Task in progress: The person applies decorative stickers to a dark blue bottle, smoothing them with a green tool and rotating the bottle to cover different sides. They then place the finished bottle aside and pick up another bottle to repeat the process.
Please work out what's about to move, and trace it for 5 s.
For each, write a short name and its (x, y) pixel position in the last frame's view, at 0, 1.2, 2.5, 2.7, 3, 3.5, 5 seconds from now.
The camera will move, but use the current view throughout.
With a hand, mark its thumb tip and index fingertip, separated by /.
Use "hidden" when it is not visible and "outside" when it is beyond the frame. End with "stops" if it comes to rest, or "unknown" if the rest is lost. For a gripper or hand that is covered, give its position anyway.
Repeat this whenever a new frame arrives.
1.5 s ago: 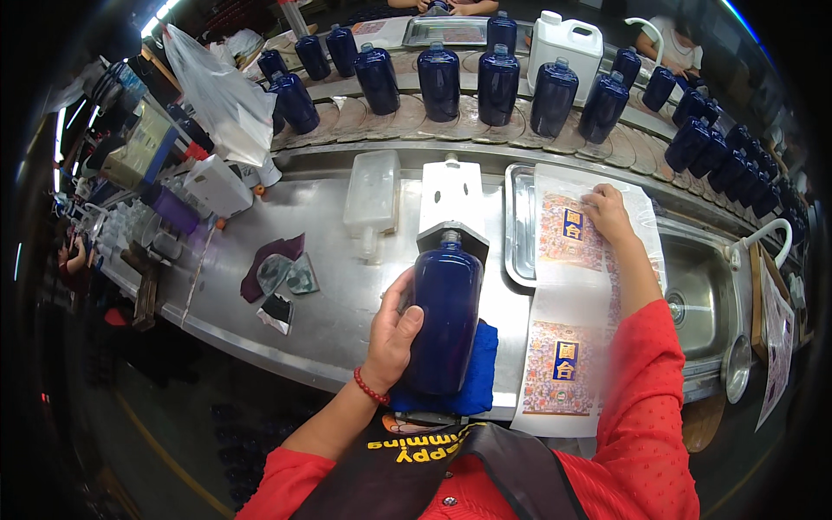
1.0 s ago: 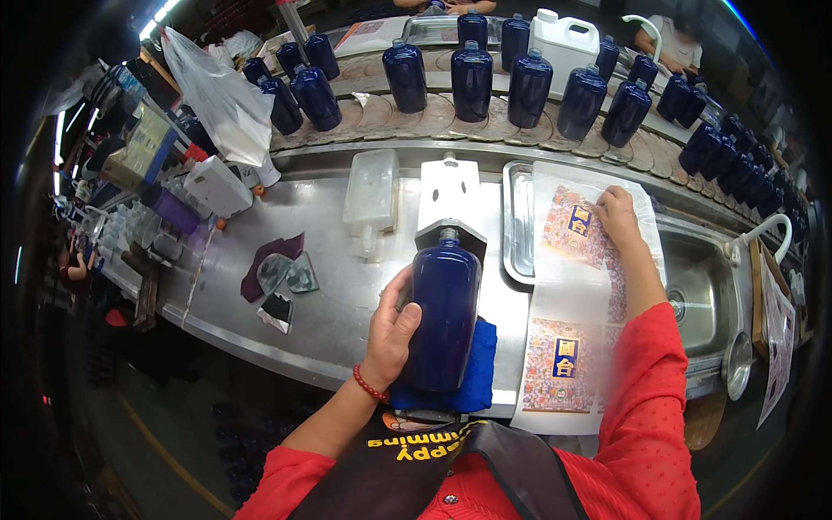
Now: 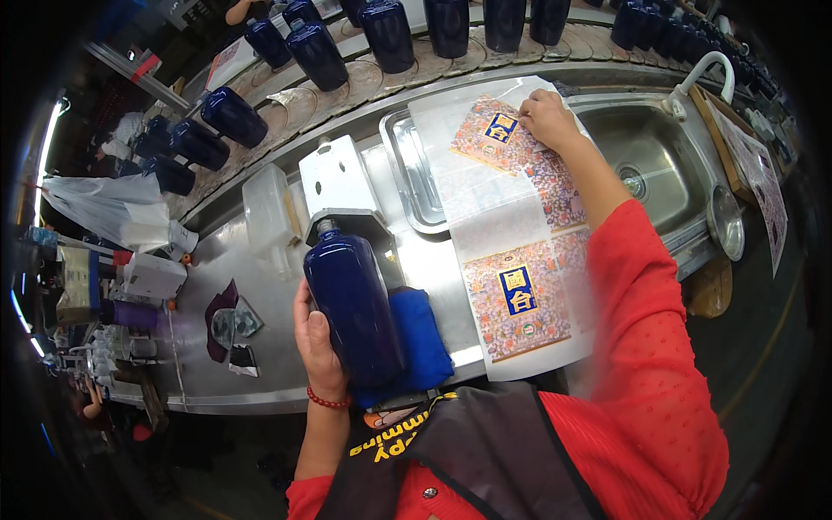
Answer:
dark blue bottle: (352, 307) (364, 303) stops
patterned sticker with blue and gold label: (495, 135) (490, 133) (438, 275) (440, 285) (453, 292) (467, 246) (483, 146)
left hand: (311, 311)/(312, 272) (321, 309)/(320, 271) (410, 271)/(389, 251) (428, 295)/(399, 271) (416, 294)/(395, 277) (411, 259)/(393, 223) (321, 219)/(314, 210)
right hand: (521, 121)/(521, 113) (507, 101)/(506, 98) (439, 268)/(450, 241) (447, 263)/(458, 248) (455, 260)/(474, 240) (441, 205)/(467, 189) (497, 117)/(502, 110)

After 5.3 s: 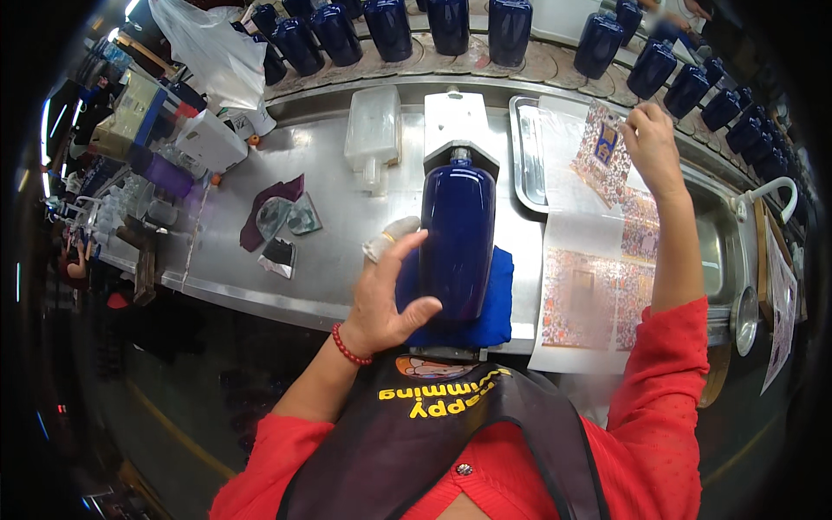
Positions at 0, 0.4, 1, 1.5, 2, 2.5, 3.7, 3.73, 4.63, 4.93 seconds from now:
dark blue bottle: (458, 238) (460, 227) (464, 222) (462, 230) (460, 237) stops
patterned sticker with blue and gold label: (603, 153) (607, 174) (573, 206) (533, 295) (464, 281) (463, 247) stops
left hand: (447, 303)/(425, 229) (448, 307)/(428, 240) (449, 302)/(445, 244) (493, 316)/(494, 264) (412, 232)/(415, 240) (421, 193)/(422, 201) (442, 282)/(432, 188) (444, 287)/(433, 188) (440, 298)/(428, 183) (445, 294)/(433, 187)
right hand: (623, 125)/(630, 123) (635, 141)/(647, 141) (608, 169)/(629, 167) (581, 269)/(618, 267) (504, 221)/(517, 222) (502, 193)/(510, 200) (477, 287)/(495, 200) (475, 292)/(493, 202) (478, 313)/(498, 198) (474, 306)/(492, 192)

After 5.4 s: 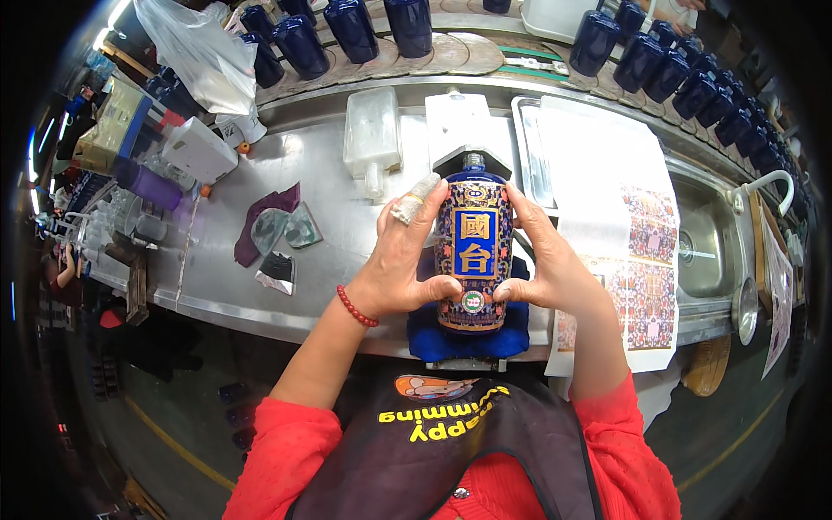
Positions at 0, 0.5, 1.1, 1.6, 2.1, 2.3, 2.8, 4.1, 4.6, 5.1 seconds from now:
green scraper: hidden hidden hidden hidden hidden hidden hidden (528, 251) (527, 254) (553, 224)
right hand: (489, 312)/(508, 184) (494, 311)/(508, 188) (497, 320)/(509, 183) (499, 319)/(509, 187) (502, 320)/(511, 184) (499, 319)/(508, 184) (501, 315)/(507, 191) (519, 237)/(531, 230) (520, 236)/(532, 228) (549, 222)/(552, 184)

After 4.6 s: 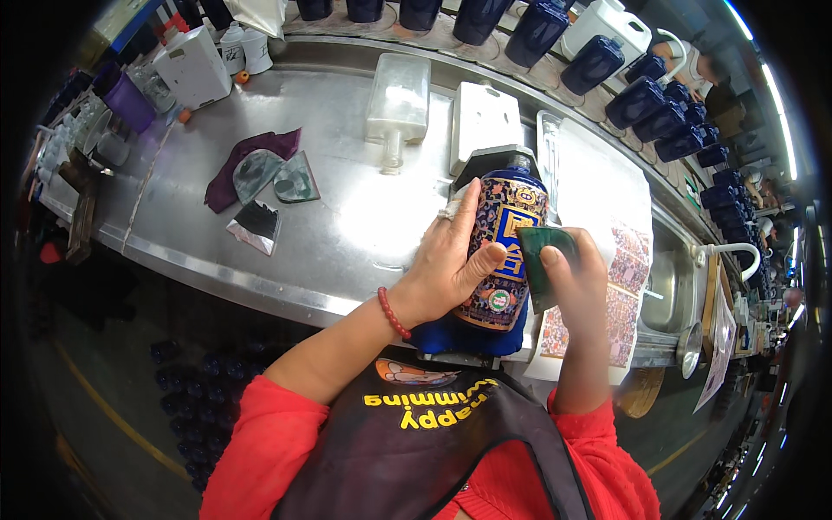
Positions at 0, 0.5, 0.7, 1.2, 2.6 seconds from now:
patterned sticker with blue and gold label: (507, 251) (506, 253) (500, 253) (501, 250) (482, 244)
green scraper: (543, 263) (570, 241) hidden hidden (543, 285)
left hand: (503, 255)/(471, 179) (501, 256)/(475, 167) (500, 249)/(470, 170) (489, 282)/(463, 176) (462, 313)/(481, 244)
right hand: (543, 246)/(550, 239) (568, 238)/(576, 205) (539, 241)/(543, 204) (531, 276)/(548, 215) (553, 273)/(553, 257)

